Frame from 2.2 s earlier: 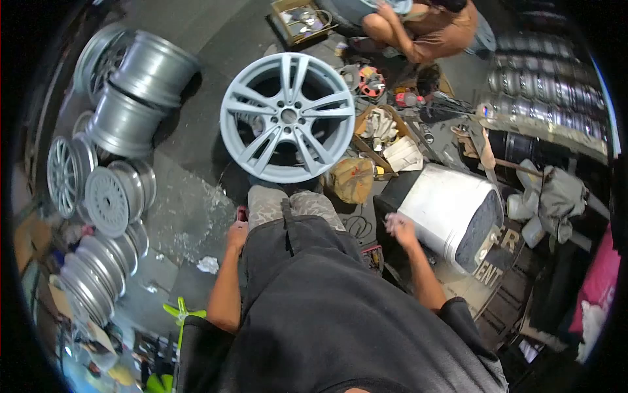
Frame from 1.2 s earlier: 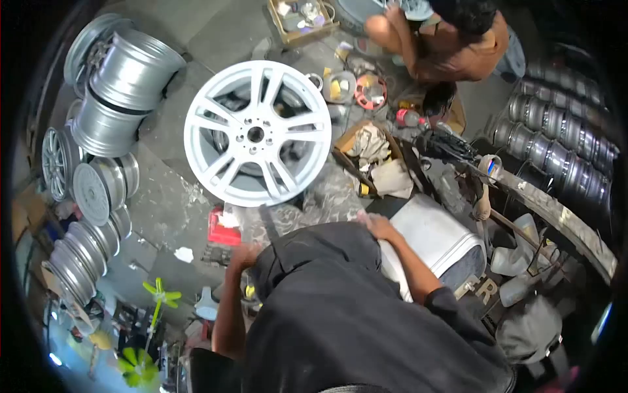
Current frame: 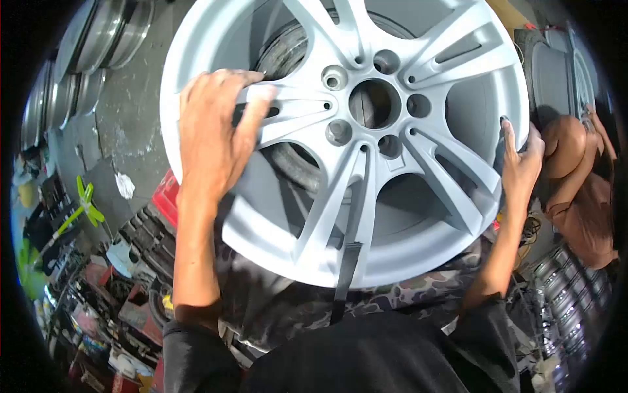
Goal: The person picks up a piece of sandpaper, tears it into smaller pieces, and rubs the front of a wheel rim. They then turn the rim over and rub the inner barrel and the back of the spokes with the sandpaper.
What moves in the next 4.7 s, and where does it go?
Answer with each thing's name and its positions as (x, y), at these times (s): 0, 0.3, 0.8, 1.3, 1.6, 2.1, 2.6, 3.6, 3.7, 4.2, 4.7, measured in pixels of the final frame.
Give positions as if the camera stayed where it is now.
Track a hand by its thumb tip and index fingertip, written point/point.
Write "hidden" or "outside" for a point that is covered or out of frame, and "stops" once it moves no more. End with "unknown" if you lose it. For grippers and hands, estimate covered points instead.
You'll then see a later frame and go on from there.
light grey five-double-spoke wheel rim: (361, 116) (361, 98) (368, 98) (363, 94) stops
left hand: (266, 93)/(256, 80) (269, 104)/(258, 84) (304, 157)/(283, 125) (396, 282)/(362, 258) (361, 308)/(335, 296) (337, 270)/(340, 259) (378, 286)/(369, 262) (354, 269)/(339, 254) (355, 268)/(340, 256) (355, 261)/(340, 245) (365, 289)/(355, 266)
right hand: (510, 121)/(524, 122) (509, 124)/(513, 120) (470, 249)/(474, 237) (450, 230)/(458, 227) (444, 227)/(453, 225) (446, 219)/(451, 216) (484, 137)/(486, 138) (444, 163)/(448, 155) (443, 164)/(448, 156) (442, 164)/(447, 157) (449, 173)/(454, 166)

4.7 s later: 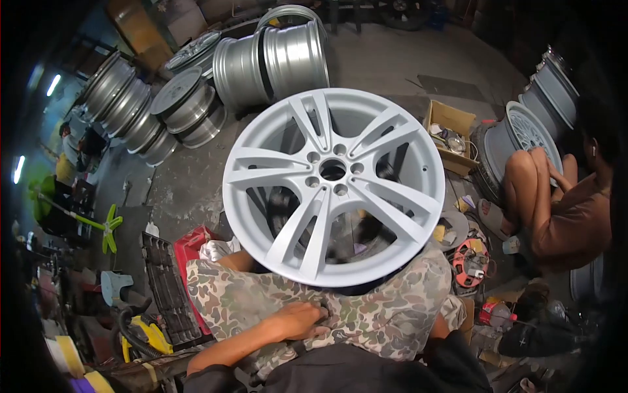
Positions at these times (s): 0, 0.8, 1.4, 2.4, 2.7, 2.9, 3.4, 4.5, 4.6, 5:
small yellow-backed sandpaper piece: hidden (324, 195) (315, 228) (318, 238) (314, 236) (318, 236) (320, 225) (336, 197) (352, 163) (347, 152)
left hand: (328, 332)/(323, 315) (317, 220)/(319, 181) (308, 222)/(316, 217) (312, 222)/(318, 226) (312, 222)/(317, 229) (312, 222)/(316, 227) (311, 218)/(317, 225) (299, 215)/(302, 212) (286, 200)/(289, 200) (311, 235)/(305, 232)
right hand: (420, 259)/(423, 252) (366, 194)/(337, 184) (340, 216)/(323, 208) (330, 222)/(324, 212) (326, 222)/(320, 214) (327, 222)/(323, 215) (330, 216)/(324, 208) (343, 203)/(335, 191) (364, 163)/(361, 155) (347, 151)/(349, 147)

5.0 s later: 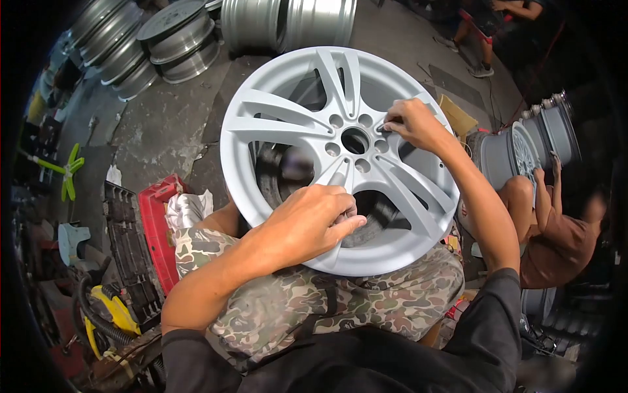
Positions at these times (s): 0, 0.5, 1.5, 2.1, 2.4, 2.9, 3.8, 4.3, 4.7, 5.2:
small yellow-backed sandpaper piece: (386, 127) (378, 128) (391, 148) (381, 155) (379, 155) (377, 155) (347, 155) (350, 157) (351, 155) (346, 124)
left hand: (360, 222)/(347, 216) (361, 238)/(347, 230) (351, 239)/(338, 230) (347, 239)/(333, 229) (351, 240)/(335, 231) (349, 239)/(333, 230) (345, 242)/(328, 233) (344, 242)/(330, 231) (340, 240)/(324, 231) (343, 244)/(328, 234)
right hand: (388, 126)/(389, 122) (384, 125)/(385, 122) (401, 142)/(404, 144) (386, 153)/(386, 149) (388, 151)/(391, 146) (375, 154)/(385, 155) (348, 151)/(352, 147) (347, 158)/(359, 158) (351, 151)/(362, 149) (359, 114)/(367, 119)

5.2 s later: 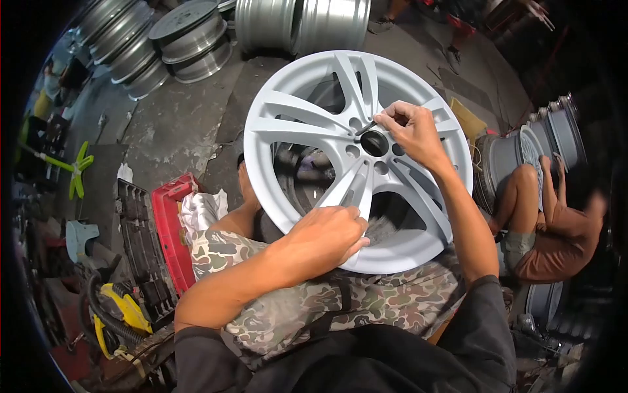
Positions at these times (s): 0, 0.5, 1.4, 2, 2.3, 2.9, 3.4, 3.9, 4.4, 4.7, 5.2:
small yellow-backed sandpaper piece: (367, 128) (353, 132) (371, 99) (372, 114) stops
left hand: (365, 242)/(351, 233) (363, 242)/(348, 233) (358, 243)/(345, 234) (358, 242)/(345, 232) (354, 244)/(341, 234) (353, 242)/(337, 232) (354, 244)/(340, 233) (354, 239)/(341, 230) (355, 240)/(342, 231) (357, 243)/(347, 233) (363, 236)/(348, 227)
right hand: (379, 118)/(387, 123) (353, 125)/(359, 125) (387, 89)/(394, 94) (375, 111)/(379, 113) (375, 112)/(381, 112) (376, 113)/(383, 112) (374, 116)/(381, 114) (373, 113)/(380, 112) (378, 113)/(381, 111) (373, 111)/(381, 111) (373, 119)/(375, 113)

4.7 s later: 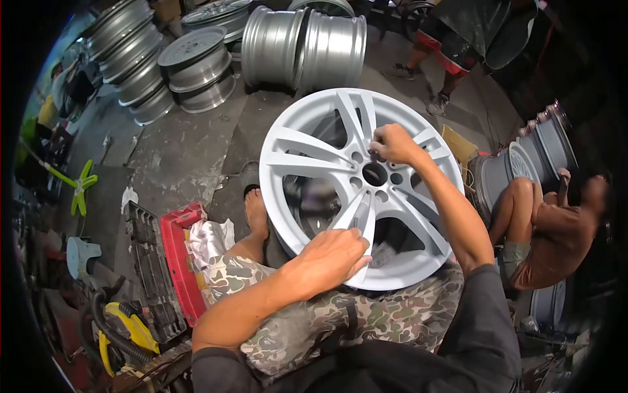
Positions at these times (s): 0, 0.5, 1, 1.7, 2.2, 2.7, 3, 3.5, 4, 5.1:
small yellow-backed sandpaper piece: (374, 150) (375, 148) (380, 119) (355, 162) (356, 159) (382, 173) (377, 187) (406, 147) (399, 160) (482, 239)
left hand: (365, 262)/(355, 253) (369, 255)/(356, 249) (367, 253)/(355, 247) (363, 252)/(351, 246) (362, 255)/(349, 249) (361, 254)/(349, 247) (363, 241)/(353, 232) (377, 274)/(371, 262) (392, 300)/(397, 269) (364, 244)/(342, 203)
right hand: (372, 145)/(379, 144) (373, 152)/(374, 147) (390, 114)/(390, 117) (355, 166)/(358, 162) (365, 159)/(365, 159) (391, 163)/(394, 164) (385, 183)/(389, 182) (420, 143)/(421, 147) (402, 152)/(407, 151) (492, 247)/(486, 253)

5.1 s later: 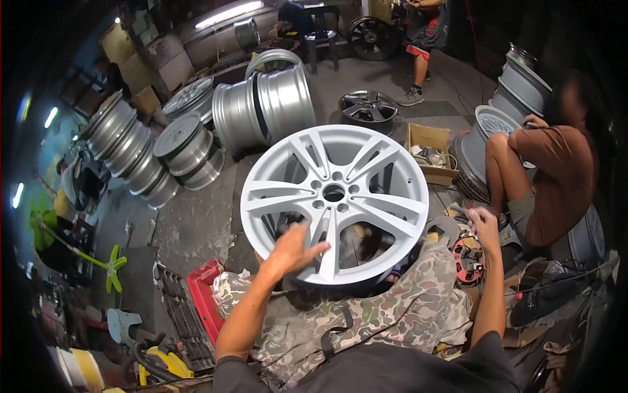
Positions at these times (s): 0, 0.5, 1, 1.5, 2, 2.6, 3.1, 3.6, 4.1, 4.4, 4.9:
small yellow-backed sandpaper piece: (459, 208) (459, 212) (447, 203) (437, 206) (436, 200) (486, 224) (443, 171) (433, 174) (459, 217) (455, 238) hidden
left hand: (327, 249)/(306, 223) (341, 265)/(318, 235) (337, 265)/(314, 263) (327, 281)/(305, 267) (305, 252)/(293, 240) (353, 317)/(347, 311) (336, 311)/(331, 312) (338, 329)/(335, 330) (362, 335)/(365, 336) (380, 318)/(372, 317) (378, 277)/(368, 265)
right hand: (472, 211)/(470, 220) (470, 219)/(466, 222) (462, 213)/(456, 214) (450, 214)/(445, 215) (449, 210)/(444, 211) (495, 237)/(487, 236) (453, 181)/(449, 180) (442, 182)/(440, 182) (464, 216)/(465, 217) (450, 239)/(453, 238) (392, 252)/(396, 255)

